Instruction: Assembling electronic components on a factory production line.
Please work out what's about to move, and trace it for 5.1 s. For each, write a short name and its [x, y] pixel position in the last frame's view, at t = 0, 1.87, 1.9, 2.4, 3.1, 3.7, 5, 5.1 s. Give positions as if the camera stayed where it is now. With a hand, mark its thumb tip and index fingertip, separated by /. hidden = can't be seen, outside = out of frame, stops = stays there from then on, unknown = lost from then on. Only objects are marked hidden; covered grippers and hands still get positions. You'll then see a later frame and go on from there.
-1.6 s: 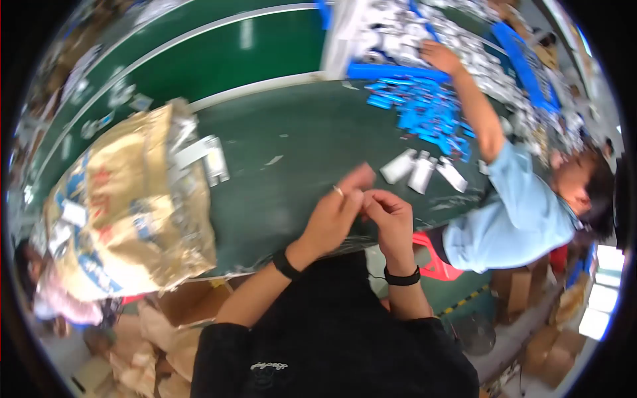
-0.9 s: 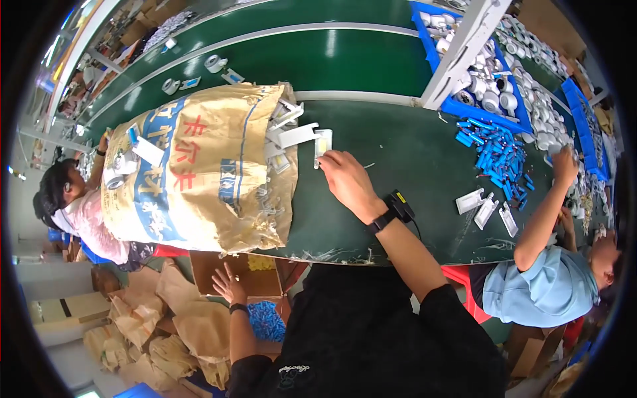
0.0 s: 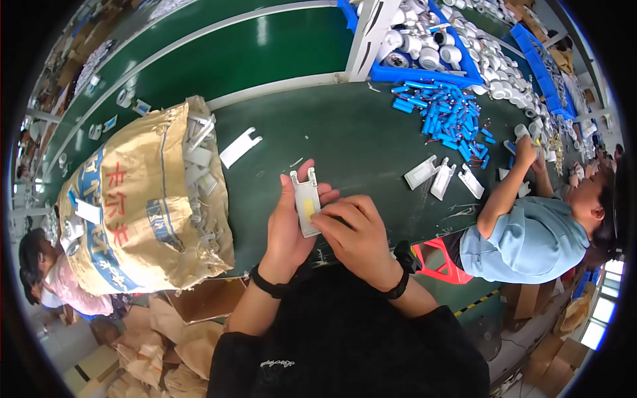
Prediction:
white plastic housing: [307, 202] [369, 184] [377, 179] [427, 183] stops
white plastic housing: [239, 147] [239, 147] [239, 147] [239, 147] [239, 147] [241, 152] [288, 201] [289, 202]
yellow adhesive backing strip: [310, 208] [415, 171] [422, 174] [433, 209] hidden hidden hidden hidden
left hand: [279, 177]/[310, 163] [354, 154]/[366, 158] [364, 151]/[374, 155] [386, 185]/[381, 150] [366, 238]/[377, 220] [218, 290]/[209, 284] [266, 192]/[286, 170] [267, 191]/[286, 170]
right hand: [325, 225]/[317, 218] [418, 185]/[421, 180] [426, 185]/[428, 181] [438, 219]/[437, 213] [365, 231]/[356, 226] [260, 153]/[247, 147] [303, 221]/[296, 216] [303, 219]/[298, 216]

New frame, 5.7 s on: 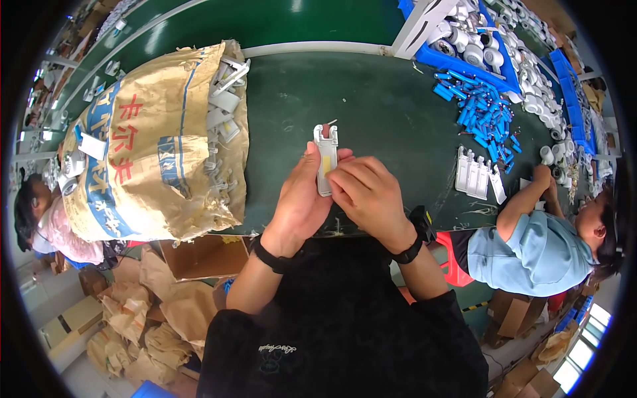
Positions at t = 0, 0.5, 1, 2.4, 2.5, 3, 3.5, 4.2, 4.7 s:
white plastic housing: [326, 159] [425, 161] [449, 158] stops
white plastic housing: hidden hidden hidden [278, 159] [286, 155] [279, 149] [281, 156] [378, 171] [439, 160]
yellow adhesive backing strip: [327, 163] [481, 179] hidden hidden hidden hidden hidden hidden hidden
yellow adhesive backing strip: hidden hidden hidden [287, 160] [293, 159] [284, 153] [282, 160] [410, 176] [406, 200]
left hand: [306, 145]/[327, 130] [420, 144]/[422, 144] [360, 203]/[367, 183] [235, 157]/[263, 122] [259, 149]/[285, 120] [260, 138]/[275, 114] [263, 140]/[285, 124] [377, 151]/[376, 152] [400, 185]/[408, 162]
right hand: [338, 181]/[333, 176] [485, 191]/[486, 187] [360, 204]/[355, 198] [316, 153]/[287, 164] [322, 152]/[292, 164] [303, 172]/[292, 161] [300, 176]/[291, 171] [421, 190]/[426, 186] [412, 208]/[413, 204]

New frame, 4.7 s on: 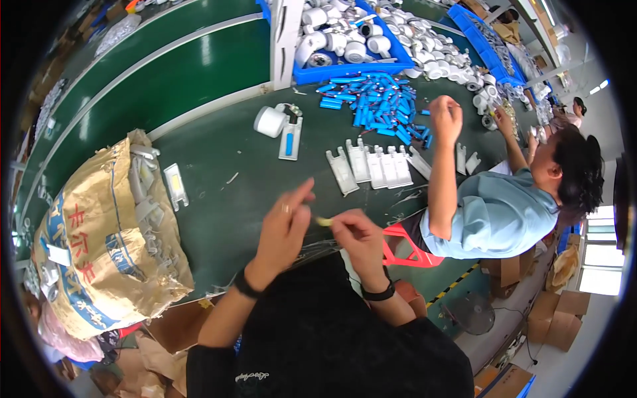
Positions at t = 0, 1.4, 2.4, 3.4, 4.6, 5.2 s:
white plastic housing: [176, 186] [176, 186] [232, 196] [250, 199] [355, 172] [355, 172]
yellow adhesive backing strip: [175, 183] [175, 183] [234, 200] [252, 198] [370, 205] hidden
left hand: [310, 210]/[311, 186] [205, 251]/[196, 237] [210, 193]/[233, 177] [229, 190]/[250, 180] [341, 184]/[332, 149] [189, 323]/[184, 317]
right hand: [333, 225]/[332, 221] [186, 153]/[159, 160] [245, 217]/[237, 210] [268, 200]/[264, 194] [375, 216]/[376, 209] [157, 216]/[146, 208]

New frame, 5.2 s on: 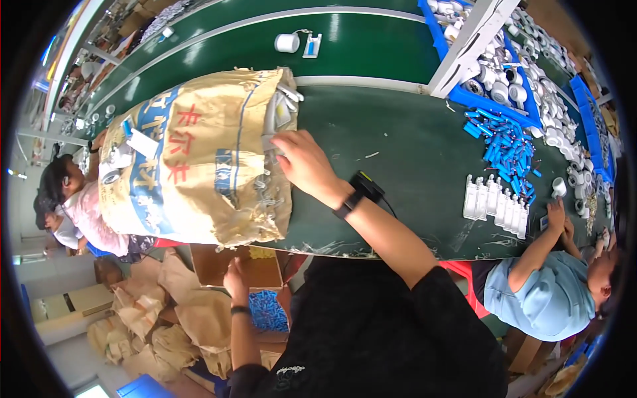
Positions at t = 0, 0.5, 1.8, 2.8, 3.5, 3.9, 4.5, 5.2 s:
white plastic housing: hidden [320, 152] [372, 175] [429, 185] [466, 196] stops
white lamp head with battery housing: hidden hidden [427, 117] [427, 117] [427, 117] [427, 117] [420, 117] [409, 122]
left hand: [239, 264]/[236, 256] [276, 272]/[279, 260] [361, 168]/[374, 157] [423, 175]/[418, 175] [349, 234]/[358, 229] [237, 265]/[227, 250] [325, 254]/[333, 231] [300, 137]/[290, 122]
right hand: [280, 154]/[273, 141] [337, 146]/[332, 139] [379, 198]/[377, 191] [460, 218]/[462, 217] [385, 224]/[374, 221] [349, 129]/[348, 115] [431, 114]/[441, 113] [426, 110]/[425, 109]

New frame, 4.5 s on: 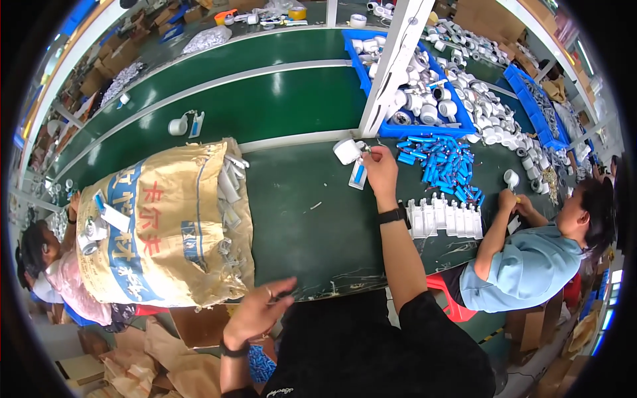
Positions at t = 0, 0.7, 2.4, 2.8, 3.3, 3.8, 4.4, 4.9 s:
white plastic housing: hidden hidden [243, 192] [279, 225] [288, 216] [300, 220] [337, 224] [390, 212]
white lamp head with battery housing: [352, 160] [342, 168] [315, 156] [286, 103] [274, 113] stops
yellow adhesive backing strip: hidden hidden hidden [281, 230] [289, 221] [301, 227] [339, 228] [375, 239]
left hand: [289, 302]/[292, 281] [248, 203]/[237, 191] [252, 203]/[239, 198] [273, 235]/[276, 217] [279, 222]/[288, 206] [292, 226]/[302, 211] [328, 228]/[339, 220] [366, 214]/[367, 213]
right hand: [363, 154]/[372, 150] [357, 152]/[356, 151] [312, 167]/[334, 129] [285, 121]/[296, 100] [302, 237]/[295, 230] [315, 237]/[311, 230] [351, 232]/[349, 226] [385, 245]/[383, 240]

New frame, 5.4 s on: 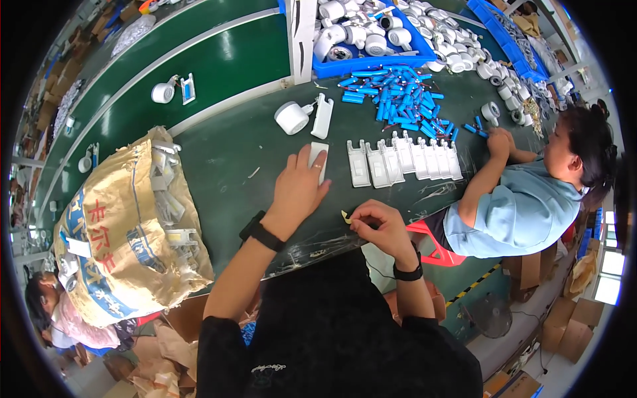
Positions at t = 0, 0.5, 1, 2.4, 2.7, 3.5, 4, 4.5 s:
white plastic housing: [317, 161] [331, 173] [340, 164] [340, 164] [340, 164] hidden hidden hidden
white lamp head with battery housing: [304, 117] [304, 117] [304, 117] [253, 160] [244, 164] [232, 159] [219, 109] [214, 88]
yellow adhesive backing strip: [345, 216] [359, 218] hidden hidden hidden hidden hidden hidden
left hand: [324, 183]/[323, 153] [342, 156]/[337, 152] [285, 232]/[287, 215] [245, 165]/[236, 161] [246, 181]/[228, 161] [234, 178]/[216, 156] [218, 127]/[198, 108] [212, 105]/[198, 88]
right hand: [355, 224]/[353, 220] [369, 227]/[368, 223] [292, 229]/[284, 228] [280, 173]/[266, 139] [266, 154]/[253, 145] [254, 143]/[248, 136] [241, 96]/[235, 88] [234, 81]/[228, 77]

